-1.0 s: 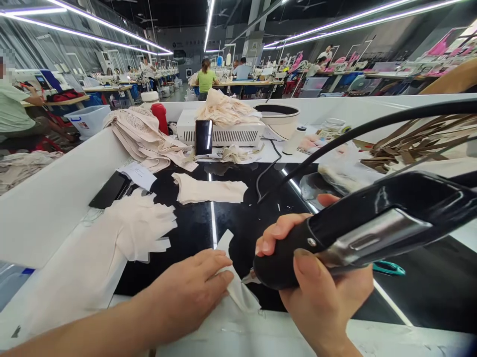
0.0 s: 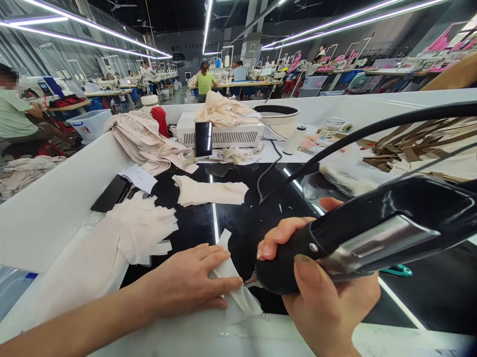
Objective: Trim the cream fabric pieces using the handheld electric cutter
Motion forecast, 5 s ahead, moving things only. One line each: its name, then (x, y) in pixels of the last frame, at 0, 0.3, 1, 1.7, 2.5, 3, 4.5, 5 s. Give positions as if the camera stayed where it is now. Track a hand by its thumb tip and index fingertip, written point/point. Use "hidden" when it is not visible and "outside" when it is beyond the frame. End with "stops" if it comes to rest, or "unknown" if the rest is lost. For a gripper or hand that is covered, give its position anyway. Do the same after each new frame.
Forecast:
black handheld electric cutter: hidden hidden hidden hidden (313, 208) (304, 197) hidden hidden
cream fabric piece: (225, 288) (225, 288) (226, 296) (222, 300) (223, 296) (222, 300) (212, 288) (194, 255)
left hand: (231, 303)/(237, 280) (228, 304)/(236, 282) (232, 311)/(240, 286) (228, 270)/(232, 266) (224, 276)/(230, 272) (224, 273)/(231, 269) (213, 271)/(221, 264) (191, 234)/(184, 226)
right hand: (294, 243)/(320, 202) (296, 240)/(321, 201) (281, 224)/(305, 199) (277, 225)/(301, 212) (270, 211)/(292, 197) (260, 199)/(281, 195) unknown

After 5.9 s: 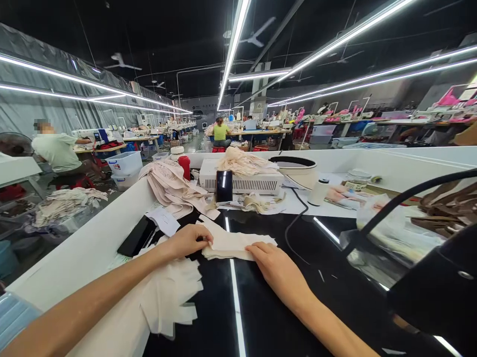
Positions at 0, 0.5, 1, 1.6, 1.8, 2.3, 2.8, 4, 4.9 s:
cream fabric piece: hidden hidden hidden hidden hidden (136, 302) (177, 318) outside (241, 312)
left hand: (204, 244)/(212, 247) (201, 250)/(209, 255) (169, 245)/(166, 252) (151, 267)/(152, 273) (152, 263)/(151, 270) (155, 274)/(162, 267) (187, 313)/(195, 280) (250, 332)/(215, 349) (193, 304)/(195, 319)
right hand: (256, 253)/(243, 251) (261, 254)/(244, 252) (243, 293)/(221, 292) (228, 320)/(207, 331) (224, 321)/(202, 333) (218, 329)/(194, 343) (185, 347)/(186, 301) outside (280, 329)/(262, 326)

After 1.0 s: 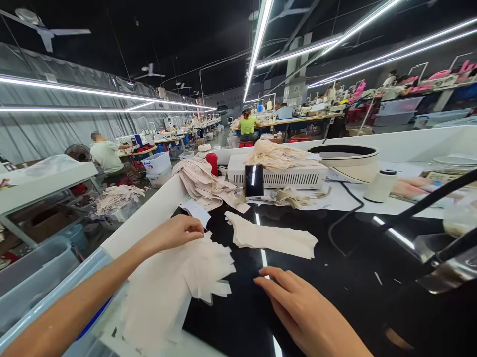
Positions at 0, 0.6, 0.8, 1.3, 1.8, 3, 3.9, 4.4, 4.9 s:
cream fabric piece: hidden hidden hidden (177, 278) (214, 294) outside (277, 300) (297, 356) outside
left hand: (203, 234)/(200, 241) (188, 251)/(189, 256) (188, 248)/(188, 253) (191, 258)/(197, 253) (224, 287)/(229, 265) (287, 315)/(250, 329) (228, 287)/(230, 301) (278, 338)/outside unknown
right hand: (279, 286)/(255, 282) (263, 308)/(242, 314) (259, 307)/(237, 315) (253, 314)/(229, 321) (222, 317)/(220, 284) outside (320, 317)/(301, 316) outside outside

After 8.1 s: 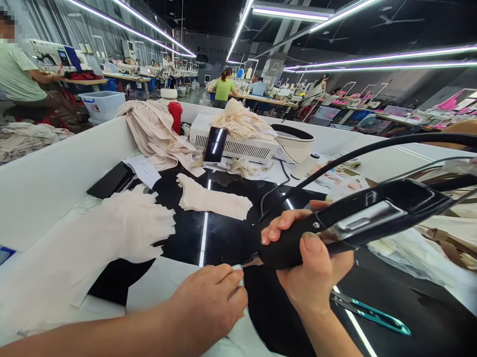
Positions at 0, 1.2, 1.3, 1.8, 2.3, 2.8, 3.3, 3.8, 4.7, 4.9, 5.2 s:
black handheld electric cutter: (350, 223) (344, 225) (364, 224) (428, 266) (418, 267) (426, 269) (420, 267) (441, 286) (432, 285) (439, 287) (435, 280)
cream fabric piece: (203, 297) (202, 299) (198, 294) (182, 259) (183, 264) (183, 264) (183, 265) stops
left hand: (245, 297)/(237, 294) (236, 293)/(237, 294) (231, 283)/(230, 287) (233, 272)/(232, 272) (240, 308)/(240, 295) (240, 307)/(239, 297) (241, 309)/(242, 295) (241, 307)/(242, 295) (241, 305)/(238, 298) (236, 298)/(231, 300) (238, 304)/(232, 300)
right hand: (300, 224)/(311, 205) (294, 222)/(304, 206) (306, 222)/(317, 205) (341, 251)/(345, 229) (338, 254)/(342, 229) (340, 263)/(343, 234) (334, 259)/(341, 233) (346, 274)/(350, 243) (341, 268)/(347, 243) (344, 270)/(352, 243) (345, 260)/(353, 238)

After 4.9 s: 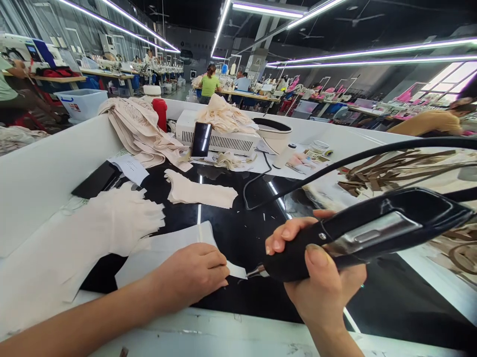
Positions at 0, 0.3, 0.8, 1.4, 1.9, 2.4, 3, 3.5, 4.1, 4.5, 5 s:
black handheld electric cutter: (361, 234) (361, 229) (341, 223) (341, 226) (340, 229) (359, 237) (337, 213) (312, 191) (290, 201) (285, 204) (283, 210)
cream fabric piece: (179, 255) (180, 256) (181, 260) (179, 259) (180, 255) (180, 255) (195, 259) (192, 271) (184, 270) (186, 271) (185, 274)
left hand: (226, 279)/(222, 281) (228, 283)/(222, 281) (233, 289)/(228, 286) (228, 284)/(222, 283) (228, 281)/(224, 279) (227, 280)/(221, 283) (197, 246)/(199, 258) (204, 244)/(208, 247) (208, 264)/(222, 247) (212, 267)/(222, 250) (212, 268)/(225, 249)
right hand: (303, 234)/(312, 214) (303, 226)/(313, 210) (282, 221)/(297, 206) (286, 221)/(301, 209) (284, 231)/(295, 213) (300, 234)/(310, 217) (287, 208)/(311, 206) (265, 196)/(285, 198) (258, 203)/(272, 204) (252, 204)/(267, 205) (249, 211)/(263, 212)

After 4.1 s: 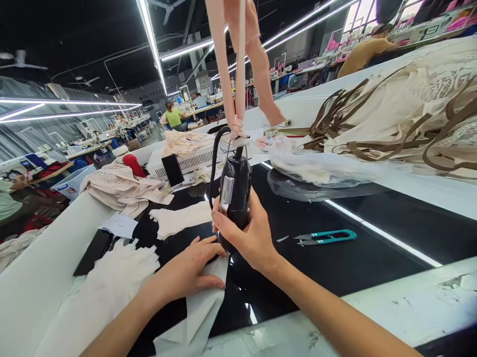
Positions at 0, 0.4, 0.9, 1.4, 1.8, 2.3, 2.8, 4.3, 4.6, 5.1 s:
black handheld electric cutter: (234, 196) (234, 200) (233, 206) (234, 211) (237, 210) (239, 212) (261, 218) (216, 195) (225, 194) (218, 197)
cream fabric piece: (200, 305) (201, 306) (201, 309) (202, 308) (215, 286) (206, 300) (211, 304) (214, 308) stops
left hand: (222, 287)/(228, 262) (226, 288)/(229, 265) (226, 290)/(231, 263) (227, 297)/(233, 254) (213, 290)/(214, 294) (189, 277)/(208, 274) (203, 272)/(216, 271) (203, 280)/(217, 276) stops
right hand: (210, 211)/(225, 205) (209, 213)/(224, 208) (207, 221)/(221, 215) (207, 225)/(220, 220) (209, 217)/(220, 213) (209, 221)/(222, 212) (230, 237)/(236, 215) (188, 209)/(205, 198) (195, 208)/(210, 196) (190, 209)/(206, 197)

